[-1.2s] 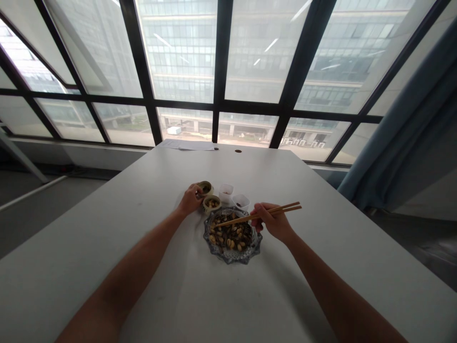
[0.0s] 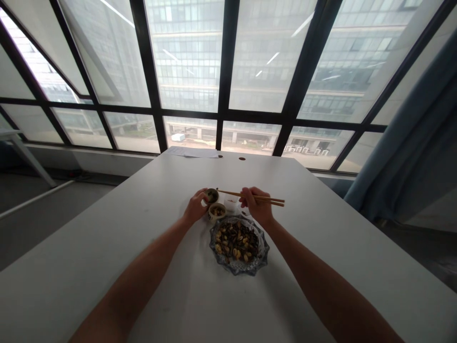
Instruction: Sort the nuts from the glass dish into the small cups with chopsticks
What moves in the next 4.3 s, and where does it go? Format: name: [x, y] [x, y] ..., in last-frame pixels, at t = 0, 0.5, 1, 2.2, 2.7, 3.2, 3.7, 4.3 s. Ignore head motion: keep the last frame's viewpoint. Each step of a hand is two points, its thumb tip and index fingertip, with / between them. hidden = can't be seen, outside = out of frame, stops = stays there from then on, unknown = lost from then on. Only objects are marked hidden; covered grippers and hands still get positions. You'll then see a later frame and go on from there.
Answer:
pair of wooden chopsticks: [251, 196] [264, 198] [270, 224] [271, 224] [267, 232] [270, 224] [267, 233] [262, 241]
right hand: [243, 188]/[242, 199] [258, 186]/[251, 199] [258, 216]/[259, 231] [264, 212]/[262, 225] [250, 228]/[259, 243] [265, 211]/[262, 225] [250, 230]/[258, 245] [242, 239]/[258, 252]

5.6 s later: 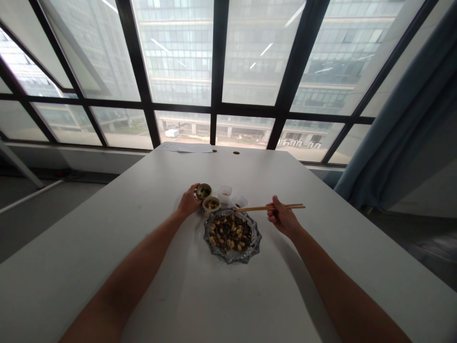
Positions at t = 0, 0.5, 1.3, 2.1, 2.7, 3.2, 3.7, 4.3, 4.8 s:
pair of wooden chopsticks: [268, 208] [231, 186] [256, 210] [258, 216] [260, 212] [260, 212] [260, 211] [258, 213] [264, 211]
right hand: [274, 193]/[269, 206] [221, 179]/[224, 190] [244, 203]/[248, 217] [245, 210]/[250, 224] [260, 199]/[256, 212] [263, 199]/[258, 211] [262, 198]/[260, 211] [260, 198]/[259, 211] [257, 201]/[255, 213]

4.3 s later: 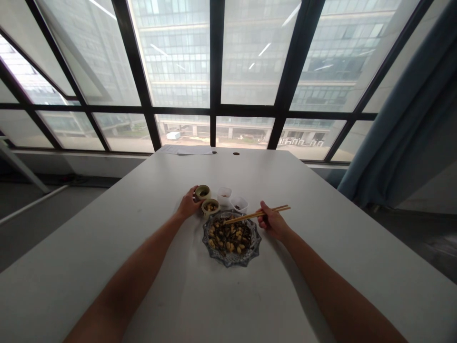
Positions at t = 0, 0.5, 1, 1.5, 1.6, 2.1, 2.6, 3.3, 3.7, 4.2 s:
pair of wooden chopsticks: [258, 214] [262, 212] [261, 214] [262, 211] [263, 211] [264, 210] [240, 184] [227, 191] [224, 195] [259, 207]
right hand: [259, 199]/[259, 212] [255, 202]/[254, 215] [248, 208]/[253, 221] [259, 199]/[257, 212] [262, 198]/[259, 211] [268, 196]/[264, 208] [238, 174]/[234, 185] [216, 188]/[220, 197] [214, 191]/[220, 199] [252, 193]/[251, 209]

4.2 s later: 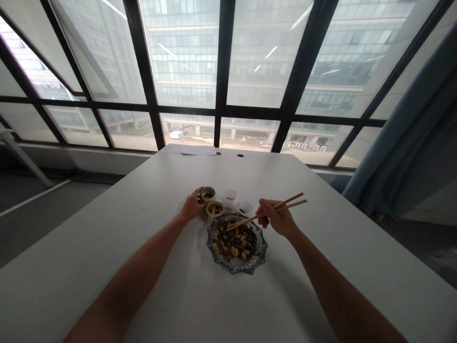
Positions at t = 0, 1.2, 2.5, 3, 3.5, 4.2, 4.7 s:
pair of wooden chopsticks: [267, 212] [268, 217] [240, 189] [260, 193] [277, 211] [277, 210] [273, 211]
left hand: [210, 202]/[205, 188] [209, 202]/[203, 186] [211, 200]/[202, 185] [210, 201]/[203, 187] [210, 200]/[203, 188] [215, 213]/[210, 203] [212, 205]/[210, 200]
right hand: [261, 198]/[258, 214] [271, 201]/[267, 215] [233, 180]/[230, 191] [253, 181]/[247, 196] [267, 199]/[265, 214] [280, 193]/[279, 209] [270, 197]/[257, 206]

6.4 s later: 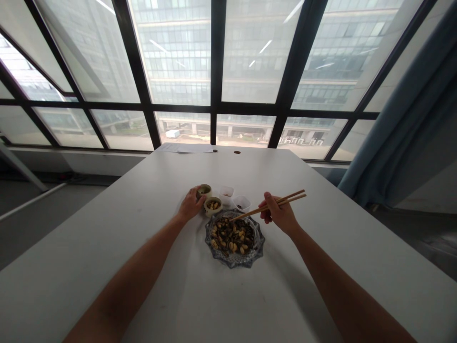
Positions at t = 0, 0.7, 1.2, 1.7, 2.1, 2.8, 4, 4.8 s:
pair of wooden chopsticks: [269, 207] [277, 203] [286, 201] [289, 199] [285, 200] [271, 210] [273, 205] [273, 204]
left hand: [204, 196]/[202, 186] [232, 205]/[232, 200] [239, 208]/[238, 209] [239, 209]/[238, 208] [237, 207]/[237, 206] [217, 208]/[217, 197] [214, 207]/[210, 197] [214, 206]/[210, 195]
right hand: [265, 192]/[260, 208] [282, 188]/[281, 201] [294, 185]/[289, 198] [299, 185]/[290, 198] [295, 188]/[280, 198] [263, 197]/[263, 211] [276, 190]/[275, 202] [278, 190]/[275, 202]

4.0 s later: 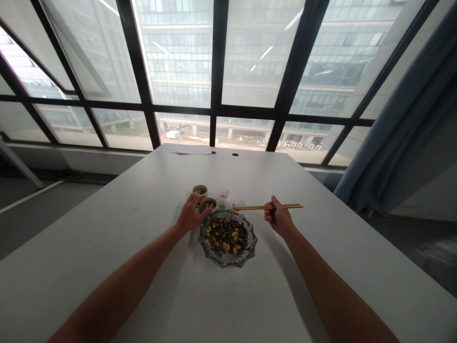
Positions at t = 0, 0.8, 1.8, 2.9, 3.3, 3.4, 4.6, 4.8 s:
pair of wooden chopsticks: [268, 207] [268, 206] [265, 205] [263, 209] [261, 211] [262, 210] [266, 217] [272, 202]
left hand: [210, 208]/[206, 198] [210, 206]/[206, 196] [206, 214]/[208, 196] [211, 211]/[206, 196] [210, 212]/[207, 196] [211, 211]/[207, 196] [198, 201]/[195, 200] [198, 200]/[195, 199]
right hand: [271, 192]/[269, 204] [272, 192]/[270, 204] [270, 193]/[262, 204] [257, 197]/[254, 211] [253, 200]/[251, 213] [256, 198]/[253, 212] [255, 205]/[250, 212] [275, 188]/[261, 200]

